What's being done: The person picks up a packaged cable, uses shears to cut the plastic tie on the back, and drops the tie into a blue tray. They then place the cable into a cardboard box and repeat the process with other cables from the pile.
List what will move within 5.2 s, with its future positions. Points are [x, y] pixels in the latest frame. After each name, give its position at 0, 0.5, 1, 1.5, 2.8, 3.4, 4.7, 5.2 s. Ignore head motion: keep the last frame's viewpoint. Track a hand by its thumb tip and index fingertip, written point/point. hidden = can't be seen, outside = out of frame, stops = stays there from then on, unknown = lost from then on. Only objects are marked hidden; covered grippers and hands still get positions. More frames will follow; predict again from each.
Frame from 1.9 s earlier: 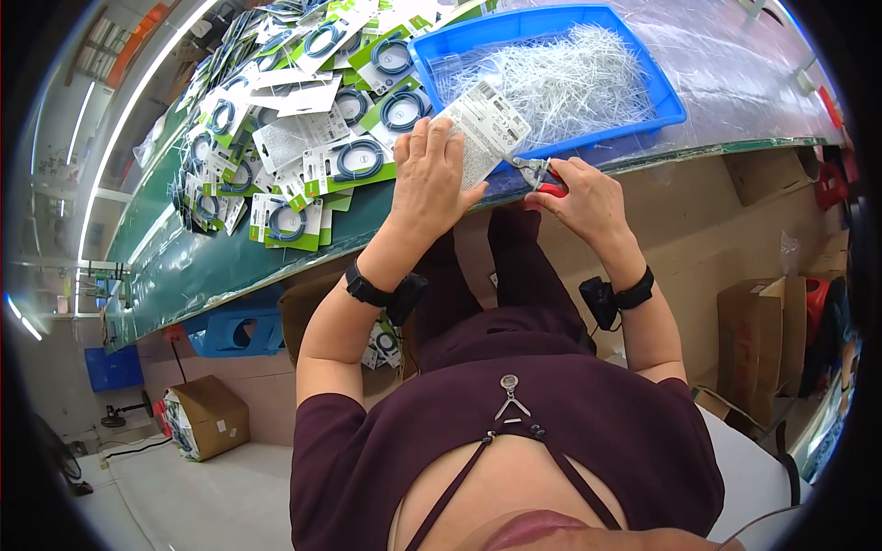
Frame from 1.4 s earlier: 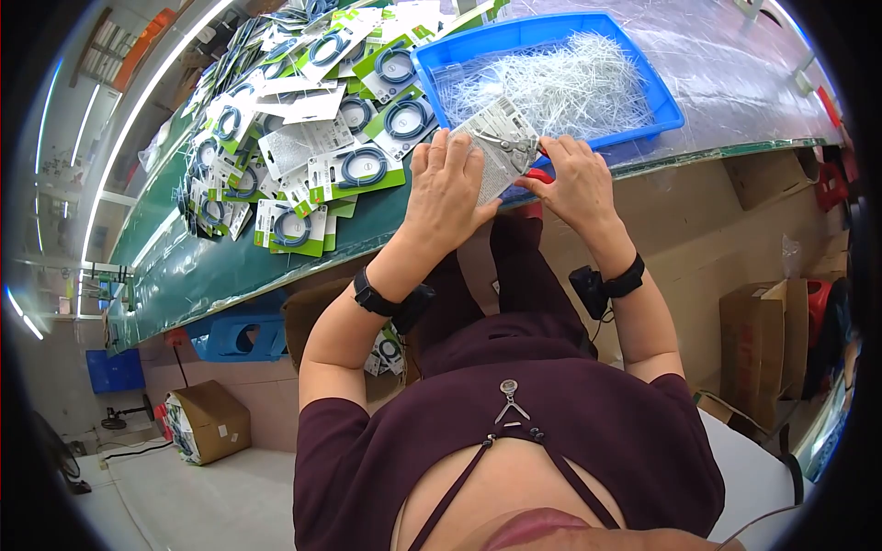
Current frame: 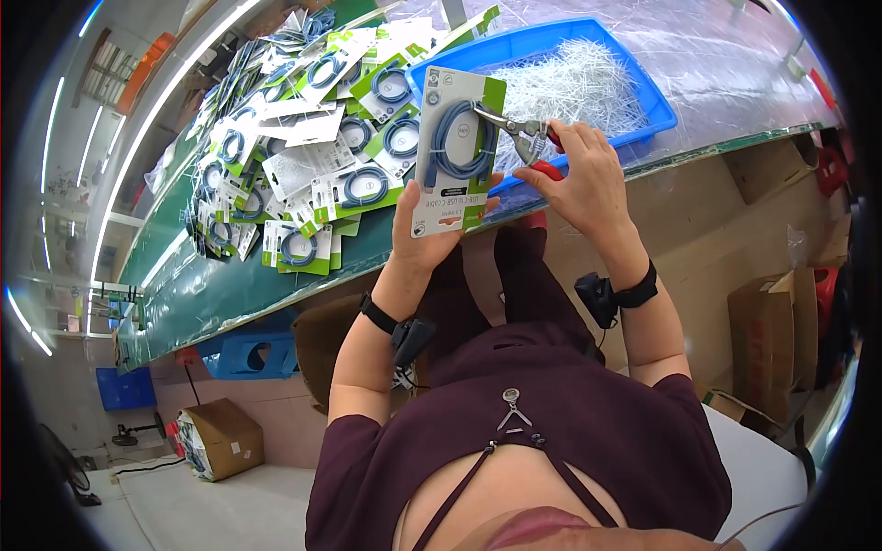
red-handled shears: [531, 141] [539, 147] [540, 156] [528, 155] [501, 142] [542, 86] [534, 143] [543, 145]
green-and-white cable package card: [456, 152] [458, 151] [449, 157] [447, 157] [463, 199] [348, 375] hidden hidden
green-and-white cable package card: [358, 189] [358, 189] [358, 189] [358, 189] [358, 189] [358, 189] [463, 171] [492, 174]
left hand: [407, 176]/[467, 147] [428, 199]/[462, 153] [423, 204]/[455, 157] [419, 208]/[453, 158] [435, 235]/[469, 200] [350, 374]/[322, 358] [407, 161]/[431, 150] [445, 160]/[467, 148]
right hand: [523, 170]/[554, 125] [531, 180]/[556, 131] [521, 186]/[533, 148] [521, 189]/[541, 139] [488, 148]/[490, 124] [517, 97]/[532, 86] [535, 171]/[551, 125] [548, 175]/[556, 128]

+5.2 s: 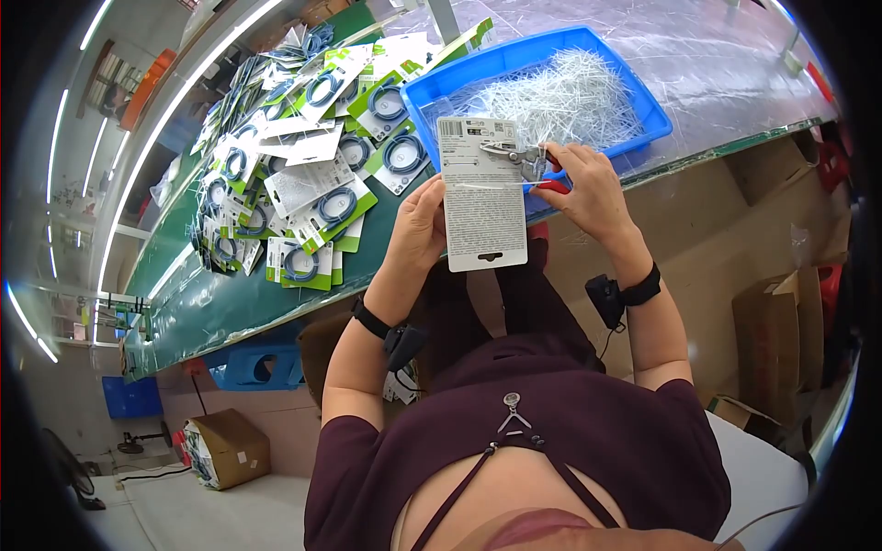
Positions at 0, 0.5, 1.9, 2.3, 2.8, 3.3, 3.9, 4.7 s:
red-handled shears: [533, 161] [544, 175] [524, 191] [585, 156] [521, 188] [485, 182] [501, 191] [498, 154]
green-and-white cable package card: [484, 191] [473, 179] [490, 175] [506, 180] [399, 194] [426, 197] [426, 193] [469, 217]
left hand: [436, 179]/[458, 167] [432, 169]/[453, 163] [457, 171]/[469, 157] [473, 187]/[474, 165] [391, 168]/[449, 144] [421, 173]/[470, 157] [435, 169]/[455, 153] [454, 189]/[466, 178]
right hand: [539, 190]/[546, 144] [546, 199]/[558, 161] [529, 214]/[538, 172] [572, 178]/[584, 147] [525, 216]/[540, 161] [490, 217]/[502, 161] [500, 213]/[505, 176] [486, 182]/[487, 145]

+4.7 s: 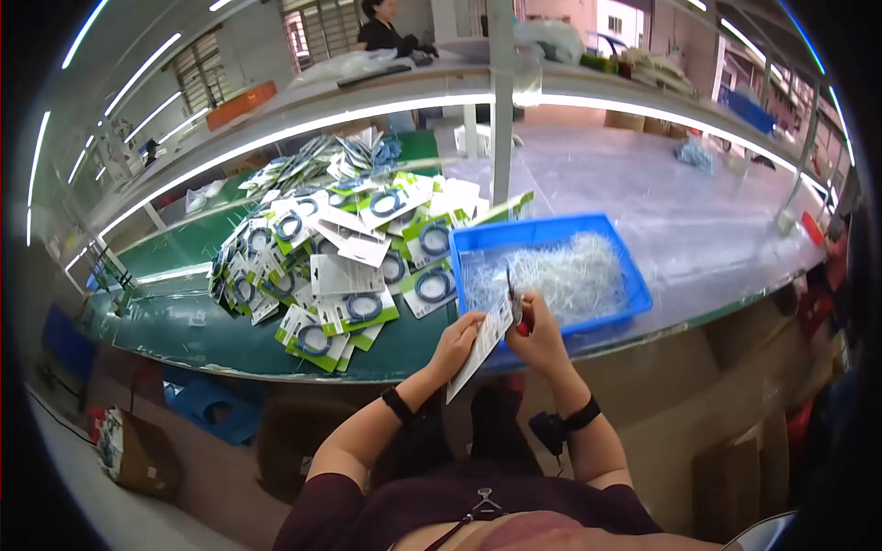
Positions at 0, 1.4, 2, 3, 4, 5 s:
red-handled shears: [518, 307] [575, 354] [573, 385] [533, 389] [404, 400] [454, 397]
left hand: [474, 325]/[485, 320] [314, 470]/[311, 472] [341, 462]/[335, 464] [344, 476]/[343, 471] [338, 480]/[340, 475] [327, 476]/[325, 468]
right hand: [503, 325]/[512, 298] [579, 346]/[564, 329] [571, 387]/[553, 366] [550, 385]/[511, 360] [409, 405]/[389, 409] [464, 398]/[441, 394]

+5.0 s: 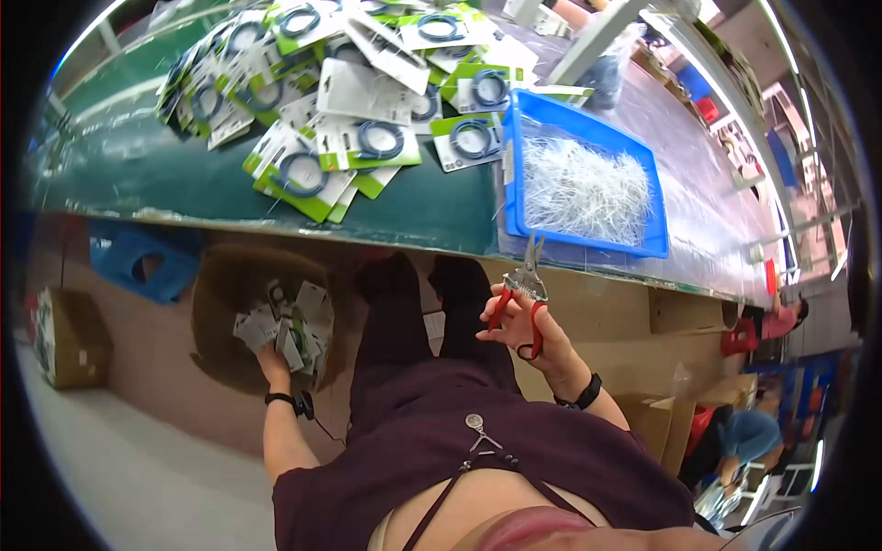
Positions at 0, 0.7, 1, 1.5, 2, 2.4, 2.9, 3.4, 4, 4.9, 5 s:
red-handled shears: [522, 296] [550, 307] [561, 306] [574, 307] [586, 307] [586, 311] [739, 206] [602, 211] [597, 221] [567, 376] [572, 410]
left hand: [275, 351]/[272, 340] [265, 345]/[257, 339] [318, 335]/[305, 325] [414, 325]/[412, 304] [413, 330]/[411, 312] [415, 332]/[413, 313] [410, 336]/[412, 318] [448, 320]/[451, 317] [509, 229]/[503, 184] [496, 210]/[499, 190] [499, 213]/[504, 192]
right hand: [546, 304]/[494, 285] [572, 322]/[519, 307] [584, 327]/[532, 307] unknown

